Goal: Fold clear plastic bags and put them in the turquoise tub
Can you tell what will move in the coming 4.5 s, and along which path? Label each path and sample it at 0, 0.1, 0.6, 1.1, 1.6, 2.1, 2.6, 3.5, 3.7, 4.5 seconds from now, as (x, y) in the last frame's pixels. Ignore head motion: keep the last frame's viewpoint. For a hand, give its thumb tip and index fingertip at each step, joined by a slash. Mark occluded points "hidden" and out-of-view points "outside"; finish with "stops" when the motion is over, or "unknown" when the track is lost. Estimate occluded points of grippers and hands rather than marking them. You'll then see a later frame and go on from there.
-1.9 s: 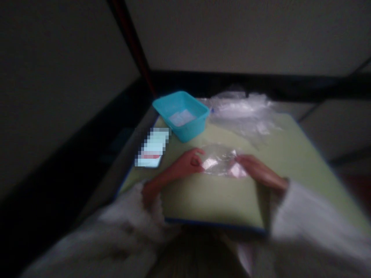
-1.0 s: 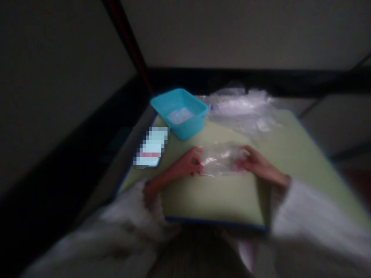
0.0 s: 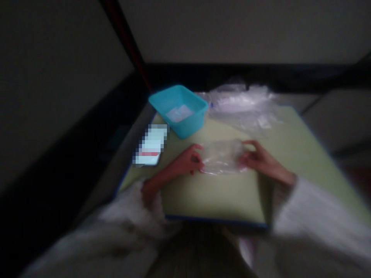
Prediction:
left hand: (205, 167)/(203, 152) (205, 166)/(202, 151) (205, 167)/(204, 153) (205, 167)/(203, 152) (206, 166)/(204, 152) (210, 171)/(212, 157) (214, 182)/(218, 160) (233, 205)/(244, 177) (233, 206)/(245, 180) (237, 208)/(249, 183)
right hand: (242, 163)/(243, 145) (242, 163)/(243, 145) (238, 166)/(236, 149) (239, 167)/(238, 148) (236, 165)/(235, 152) (239, 164)/(239, 150) (242, 159)/(241, 149) stops

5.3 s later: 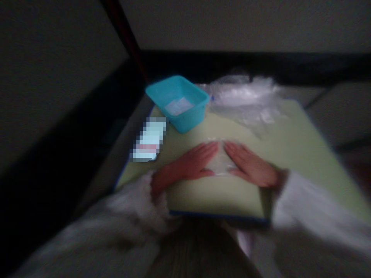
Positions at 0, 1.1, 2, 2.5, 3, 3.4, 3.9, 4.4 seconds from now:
clear plastic bag: (221, 158) (223, 159) (226, 156) (229, 171) (224, 160) (221, 162) stops
left hand: (215, 176)/(221, 150) (207, 184)/(207, 172) (209, 165)/(210, 166) (208, 166)/(207, 165) (204, 160)/(205, 149) (196, 146)/(191, 128) (197, 147)/(201, 140) (200, 151)/(205, 143)
right hand: (229, 173)/(225, 148) (240, 181)/(239, 180) (248, 165)/(245, 167) (253, 168)/(256, 170) (242, 150)/(246, 152) (247, 174)/(251, 174) (239, 184)/(230, 148) (234, 176)/(229, 145)

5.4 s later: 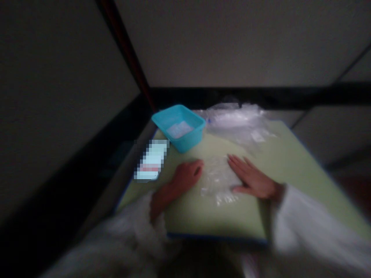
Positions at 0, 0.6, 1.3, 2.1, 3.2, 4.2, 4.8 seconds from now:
left hand: (200, 169)/(203, 167) (199, 169)/(203, 168) (207, 179)/(213, 178) (206, 177)/(211, 177) unknown
right hand: (233, 192)/(229, 161) (232, 192)/(228, 161) (242, 198)/(245, 200) unknown

